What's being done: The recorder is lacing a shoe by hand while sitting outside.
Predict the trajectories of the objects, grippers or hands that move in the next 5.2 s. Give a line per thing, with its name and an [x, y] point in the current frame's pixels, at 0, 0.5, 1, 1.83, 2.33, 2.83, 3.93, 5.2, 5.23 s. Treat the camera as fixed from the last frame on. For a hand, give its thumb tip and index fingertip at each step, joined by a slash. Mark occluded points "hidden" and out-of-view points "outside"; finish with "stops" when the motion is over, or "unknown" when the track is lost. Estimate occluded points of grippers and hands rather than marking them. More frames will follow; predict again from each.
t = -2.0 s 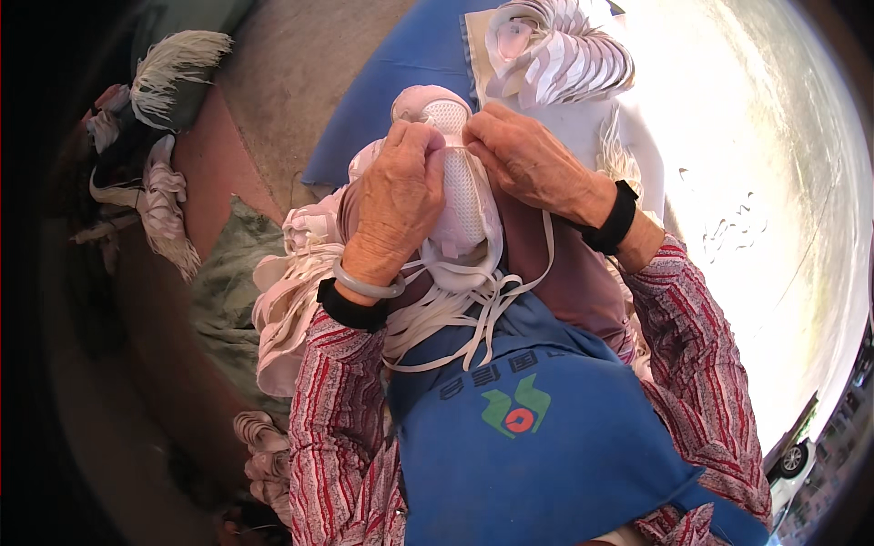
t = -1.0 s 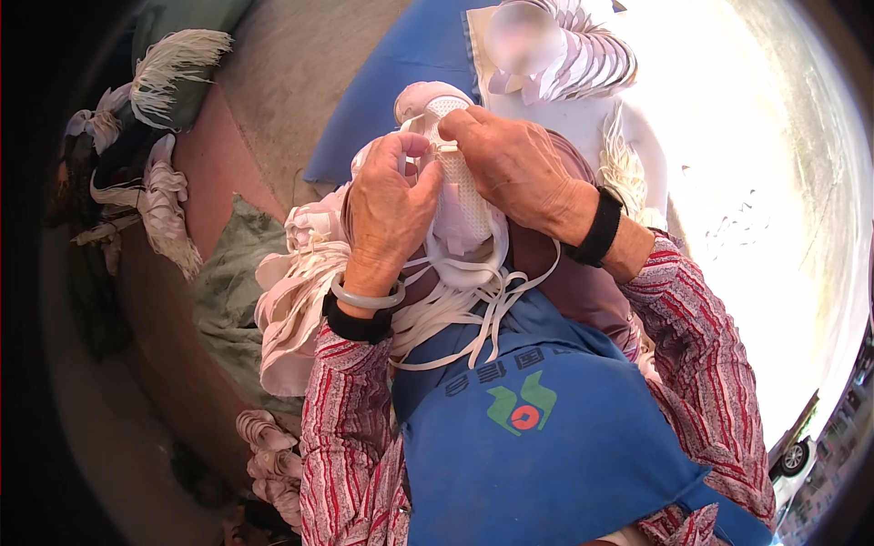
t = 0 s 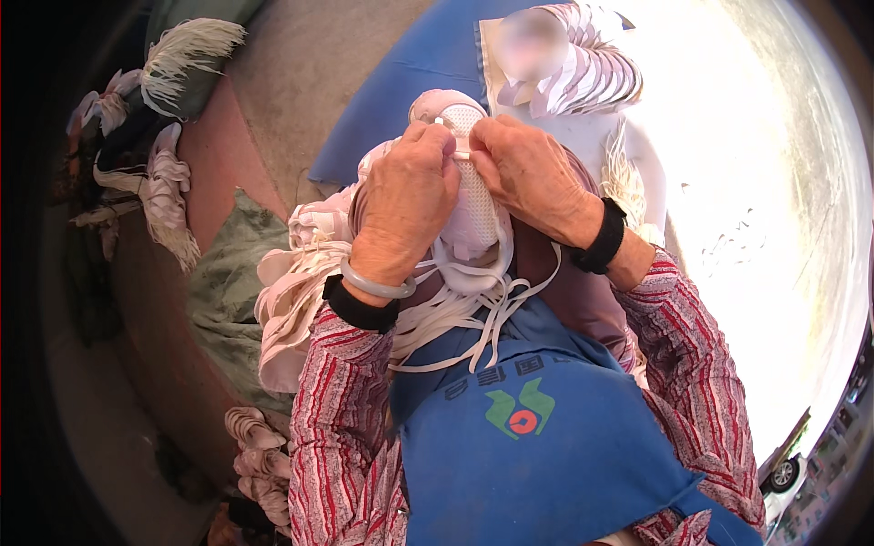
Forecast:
pink and white mesh shoe upper: [467, 188] [462, 190] [457, 192] [448, 185] stops
flat white shoelace: [460, 154] [458, 156] [412, 151] [413, 144] [212, 211] [286, 226] [401, 246] [437, 161] [440, 161]
left hand: [447, 159]/[445, 149] [434, 160]/[433, 153] [386, 153]/[397, 152] [426, 170]/[462, 164] unknown
right hand: [483, 159]/[486, 149] [480, 146]/[479, 139] [421, 173]/[410, 170] [411, 164]/[408, 153] [519, 176]/[505, 167] [523, 158]/[516, 159] [860, 166]/[853, 148] [517, 147]/[505, 139] [517, 153]/[504, 146]

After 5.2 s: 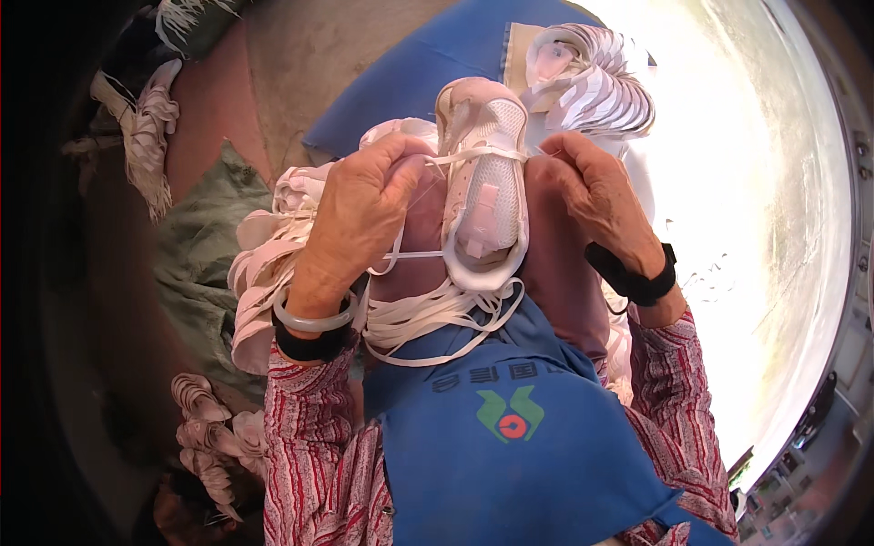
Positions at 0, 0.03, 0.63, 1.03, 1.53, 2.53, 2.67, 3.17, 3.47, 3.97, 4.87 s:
pink and white mesh shoe upper: [483, 184] [483, 184] [483, 184] [489, 183] [489, 184] [491, 182] [493, 183] [489, 182] [481, 175] [471, 166] [488, 180]
flat white shoelace: [475, 153] [477, 154] [483, 150] [486, 147] [487, 146] [492, 143] [494, 149] [485, 155] [477, 149] [470, 134] [493, 139]
left hand: [419, 162]/[425, 156] [428, 174]/[432, 171] [442, 149]/[443, 153] [453, 141]/[449, 141] [451, 137]/[448, 139] [468, 135]/[456, 129] [476, 159]/[466, 137] [451, 176]/[457, 147] [442, 172]/[448, 142] [437, 156]/[434, 134] [459, 156]/[457, 134]
right hand: [559, 160]/[547, 148] [558, 165]/[545, 155] [536, 158]/[530, 154] [533, 158]/[528, 155] [533, 151]/[537, 157] [517, 159]/[519, 154] [523, 164]/[535, 161] [498, 197]/[521, 177] [497, 199]/[510, 172] [497, 176]/[495, 158] [516, 174]/[524, 159]

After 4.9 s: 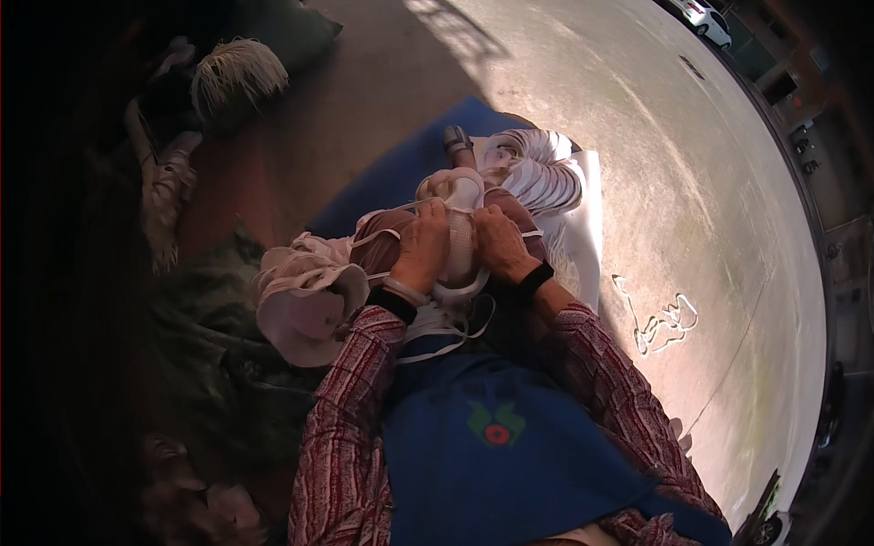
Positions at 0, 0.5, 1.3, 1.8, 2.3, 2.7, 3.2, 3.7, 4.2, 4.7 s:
left hand: [437, 221]/[436, 206] [453, 238]/[439, 206] [443, 232]/[439, 205] [440, 223]/[438, 207] [442, 219]/[442, 214] [440, 219]/[441, 214] [441, 218]/[441, 211] stops
right hand: [476, 232]/[480, 222] [482, 232]/[478, 223] [469, 230]/[470, 225] [450, 250]/[452, 238] [453, 230]/[459, 226] stops

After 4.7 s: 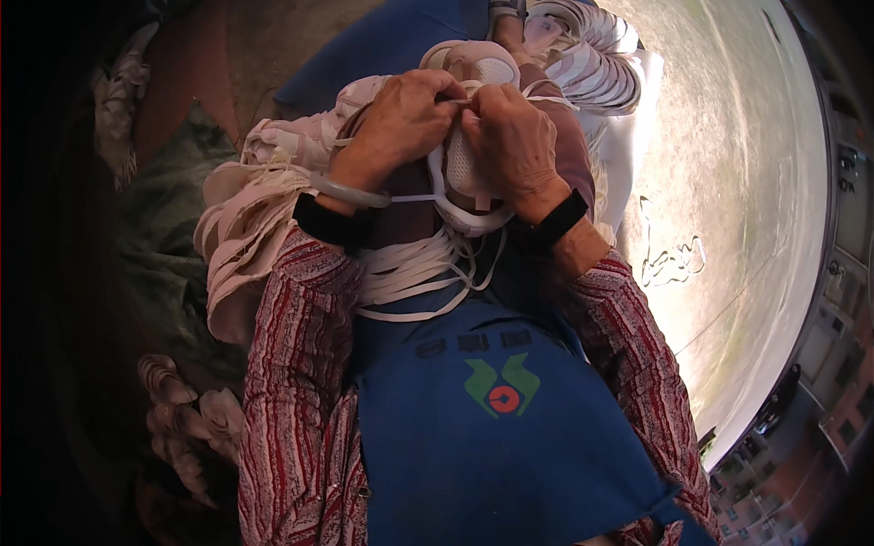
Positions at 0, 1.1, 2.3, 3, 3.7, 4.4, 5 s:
flat white shoelace: [463, 97] [467, 94] [608, 203] [509, 166] [493, 150] [485, 142] [489, 133]
left hand: [460, 102]/[454, 93] [460, 107]/[454, 93] [527, 106]/[554, 142] [532, 270]/[523, 289] [486, 156]/[483, 153] [454, 181]/[452, 180] [477, 219]/[467, 214]
right hand: [464, 115]/[479, 108] [464, 115]/[476, 106] [802, 436]/[791, 435] [501, 167]/[476, 188] [511, 255]/[511, 260] [520, 161]/[522, 161] [530, 119]/[525, 114]

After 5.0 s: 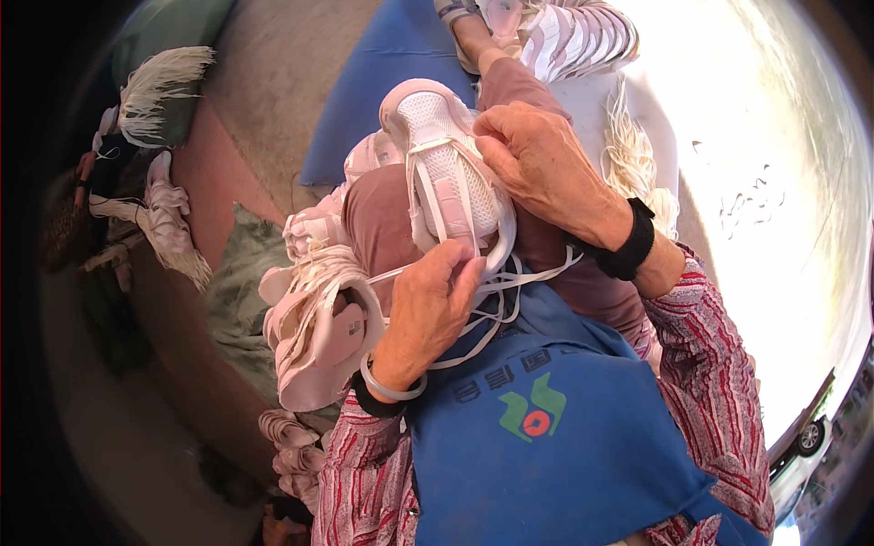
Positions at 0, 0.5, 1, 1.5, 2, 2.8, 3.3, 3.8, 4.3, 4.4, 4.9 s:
flat white shoelace: [455, 177] [445, 177] [431, 205] [455, 188] [450, 154] [453, 213] [455, 214] [405, 187] [429, 177] [422, 185] [456, 165]
left hand: [478, 265]/[469, 261] [466, 273]/[457, 269] [409, 307]/[404, 309] [470, 266]/[475, 252] [480, 233]/[473, 228] [519, 340]/[527, 328] [530, 380]/[531, 387] [217, 365]/[243, 397] [172, 440]/[170, 428] [183, 398]/[184, 371] [396, 188]/[397, 179]
right hand: [487, 143]/[486, 136] [456, 135]/[463, 132] [473, 139]/[481, 141] [489, 182]/[490, 161] [492, 182]/[481, 156] [491, 228]/[480, 236] [466, 208]/[435, 224] [575, 156]/[554, 176] [633, 124]/[622, 129] [614, 126]/[605, 132] [587, 182]/[570, 167]

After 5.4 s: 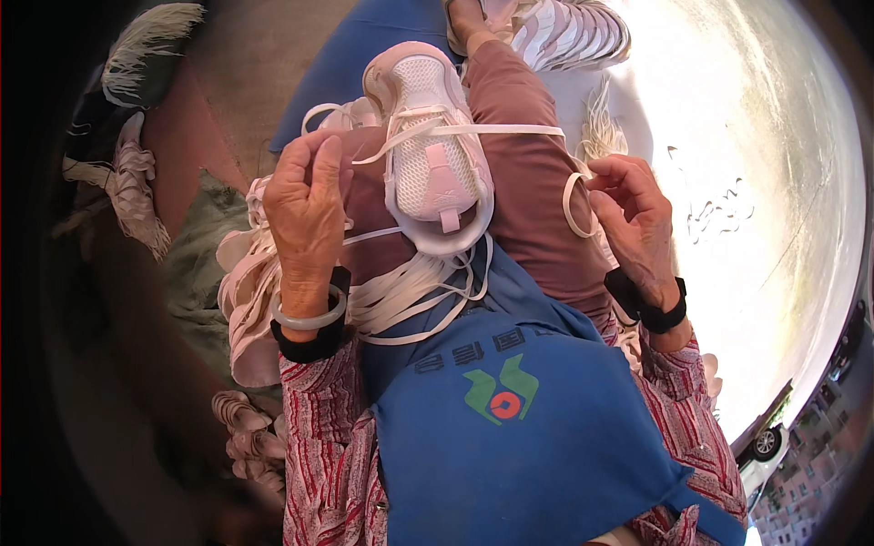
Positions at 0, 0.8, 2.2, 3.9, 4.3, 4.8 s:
left hand: [331, 145]/[336, 134] [375, 212]/[381, 212] [376, 182]/[384, 184] [381, 127]/[395, 133] [383, 127]/[395, 133] [391, 135]/[388, 131]
right hand: [593, 198]/[585, 172] [586, 218]/[573, 211] [515, 173]/[504, 156] [484, 121]/[484, 122] [480, 121]/[484, 123] [474, 120]/[491, 127]

